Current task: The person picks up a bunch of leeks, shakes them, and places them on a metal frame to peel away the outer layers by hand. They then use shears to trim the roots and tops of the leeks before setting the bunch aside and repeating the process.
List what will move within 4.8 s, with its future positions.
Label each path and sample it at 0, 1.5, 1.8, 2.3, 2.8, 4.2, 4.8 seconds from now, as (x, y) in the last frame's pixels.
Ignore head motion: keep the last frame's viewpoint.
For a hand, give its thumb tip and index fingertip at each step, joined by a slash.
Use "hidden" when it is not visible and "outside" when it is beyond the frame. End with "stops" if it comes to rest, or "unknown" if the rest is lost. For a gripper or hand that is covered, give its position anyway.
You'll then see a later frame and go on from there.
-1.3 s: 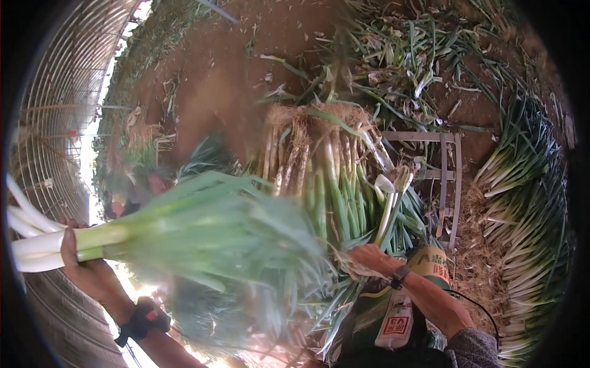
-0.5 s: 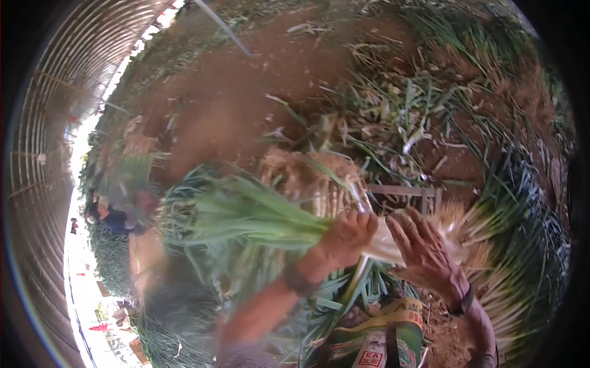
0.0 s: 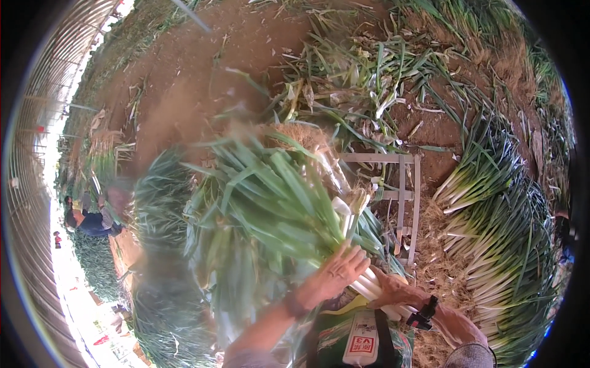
large bunch of peeled leeks: (318, 244) (315, 231) (409, 173) (471, 188) stops
small bunch of leeks: (339, 242) (339, 242) (339, 242) (339, 242) (339, 242) (333, 252) (329, 251)
left hand: (351, 271)/(359, 263) (344, 251)/(344, 236) (478, 204)/(469, 186) (378, 252)/(374, 238) (313, 269)/(307, 262) (335, 267)/(326, 265) (318, 271)/(315, 266)
right hand: (366, 309)/(367, 260) (378, 303)/(385, 260) (455, 262)/(473, 225) (460, 241)/(469, 237) (382, 268)/(381, 267) (351, 255)/(348, 253) (335, 258)/(338, 256)

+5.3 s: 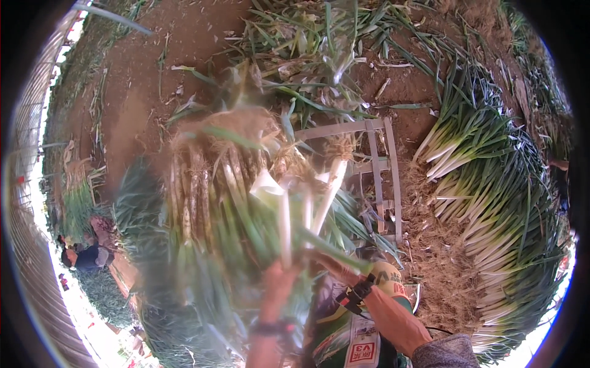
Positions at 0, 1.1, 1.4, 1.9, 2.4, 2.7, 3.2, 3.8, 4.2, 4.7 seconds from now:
small bunch of leeks: (295, 250) (262, 282) (278, 310) (286, 322) (295, 325) (286, 315) (301, 315) (283, 298) (310, 261) (380, 215)
white leek peel with green leaf: hidden hidden hidden (294, 194) (278, 22) (298, 66) stops
long outer leek leaf: hidden hidden hidden hidden hidden (259, 262) (315, 120) (331, 62) (331, 62) hidden
left hand: (302, 267)/(295, 260) (277, 292)/(276, 285) (287, 332)/(282, 317) (299, 348)/(299, 338) (300, 344)/(293, 337) (300, 332)/(297, 323) (304, 334)/(301, 326) (290, 306)/(292, 291) (249, 305)/(244, 282) (263, 306)/(259, 298)
right hand: (313, 255)/(304, 253) (321, 301)/(303, 262) (300, 240)/(290, 232) (284, 237)/(285, 220) outside (270, 238)/(283, 217) (324, 76)/(327, 69) (304, 270)/(274, 268) (338, 226)/(341, 223) (434, 176)/(437, 171)

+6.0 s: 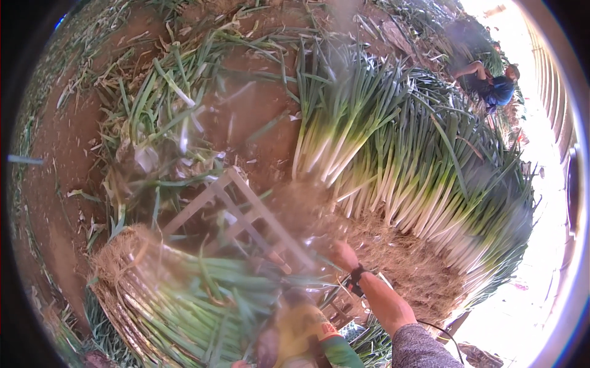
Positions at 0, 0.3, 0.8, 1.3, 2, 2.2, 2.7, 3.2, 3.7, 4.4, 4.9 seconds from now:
metal trimming tool: hidden hidden (274, 260) (250, 312) (220, 334) (210, 339) (225, 347) (213, 341) (181, 318) (214, 351) (235, 332)
single leek: hidden hidden hidden hidden (118, 354) (122, 348) (125, 355) (126, 352) (124, 349) (120, 360) (159, 339)
left hand: (250, 367)/(246, 362) (251, 365)/(247, 361) (263, 356)/(259, 352) (246, 313)/(249, 307) (178, 317)/(166, 318) (177, 315)/(168, 315) (190, 322)/(184, 322) (189, 318)/(181, 319) (187, 316)/(182, 320) (201, 337)/(195, 332) (228, 320)/(225, 319)
right hand: (327, 251)/(325, 240) (299, 283)/(298, 270) (280, 278)/(284, 269) (270, 323)/(271, 313) (240, 352)/(223, 322) (227, 356)/(208, 328) (244, 363)/(224, 338) (233, 355)/(214, 333) (194, 330)/(184, 312) (232, 364)/(208, 336) (252, 348)/(236, 319)

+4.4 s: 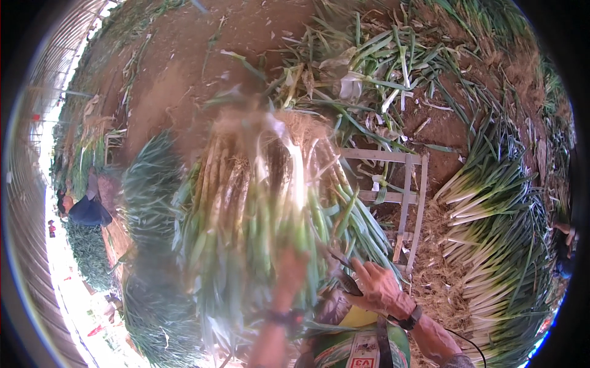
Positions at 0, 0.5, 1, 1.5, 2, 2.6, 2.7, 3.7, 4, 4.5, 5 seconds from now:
metal trimming tool: (344, 274) (363, 271) (329, 284) (322, 274) (317, 237) (324, 269) (327, 280) (331, 253) (341, 228) (352, 244) (329, 281)
single leek: (298, 216) (331, 228) (324, 217) stops
single leek: hidden hidden (284, 220) (287, 207) (284, 206) (289, 215) (290, 217) (292, 218) (301, 218) (313, 224) (324, 230)
left hand: (309, 254)/(299, 246) (333, 258)/(326, 255) (284, 244)/(279, 239) (291, 200)/(290, 207) (290, 209)/(277, 202) (288, 242)/(278, 233) (288, 243)/(279, 234) (290, 245)/(282, 238) (300, 245)/(291, 240) (310, 260)/(303, 256) (290, 255)/(282, 248)
right hand: (347, 295)/(355, 258) (364, 293)/(378, 260) (337, 304)/(341, 274) (326, 291)/(331, 262) (322, 253)/(333, 228) (331, 283)/(335, 257) (332, 299)/(337, 269) (329, 269)/(341, 242) (339, 247)/(351, 222) (354, 266)/(367, 236) (337, 301)/(341, 272)

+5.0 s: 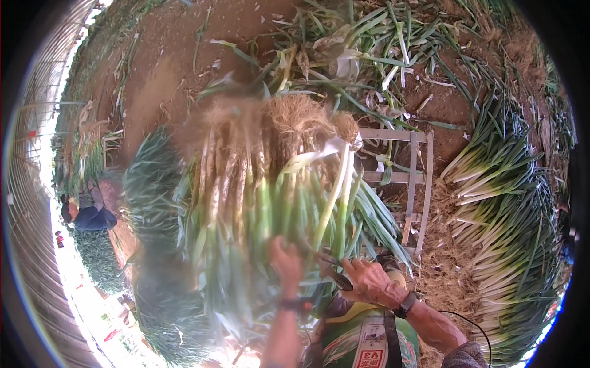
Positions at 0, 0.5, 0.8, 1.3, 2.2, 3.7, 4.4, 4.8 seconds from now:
metal trimming tool: (334, 272) (329, 268) (332, 267) (332, 219) (335, 234) (308, 267) (304, 239) (294, 208)
single leek: (288, 210) (282, 210) (291, 209) (294, 206) (293, 206) (330, 207) (330, 207) hidden
left hand: (292, 245)/(283, 239) (286, 235)/(276, 227) (292, 238)/(282, 236) (297, 238)/(288, 226) (294, 234)/(294, 241) (279, 230)/(265, 222) (276, 224)/(262, 215) (278, 224)/(264, 215)
right hand: (343, 293)/(345, 262) (337, 288)/(340, 259) (337, 287)/(341, 256) (336, 228)/(342, 212) (340, 250)/(345, 226) (316, 288)/(317, 257) (310, 258)/(316, 234) (305, 219)/(310, 206)

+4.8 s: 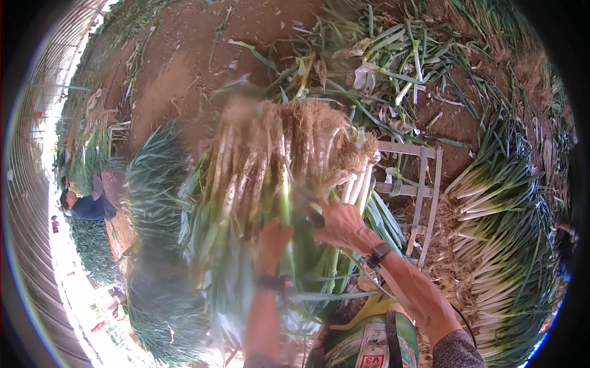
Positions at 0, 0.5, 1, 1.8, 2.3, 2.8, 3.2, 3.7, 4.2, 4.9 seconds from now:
metal trimming tool: (312, 212) (312, 192) (350, 266) (324, 271) (338, 280) (336, 288) (335, 287) (330, 258) (324, 221) (351, 285)
single leek: (285, 202) (283, 199) (290, 215) (332, 223) stops
single leek: hidden hidden hidden (285, 210) (295, 219) (295, 220) (294, 223) (296, 220) (297, 218) (304, 223)
left hand: (292, 227)/(277, 217) (285, 226)/(284, 223) (294, 247)/(285, 241) (275, 232)/(264, 223) (296, 257)/(287, 247) (296, 248)/(291, 242) (299, 246)/(290, 243) (304, 247)/(293, 244) (303, 245)/(290, 242) (306, 251)/(298, 244)
right hand: (322, 223)/(327, 210) (325, 208)/(322, 185) (353, 287)/(360, 252) (332, 292)/(335, 261) (346, 305)/(349, 270) (344, 312)/(346, 278) (342, 310)/(345, 275) (334, 277)/(341, 251) (330, 238)/(336, 215) (356, 309)/(363, 273)

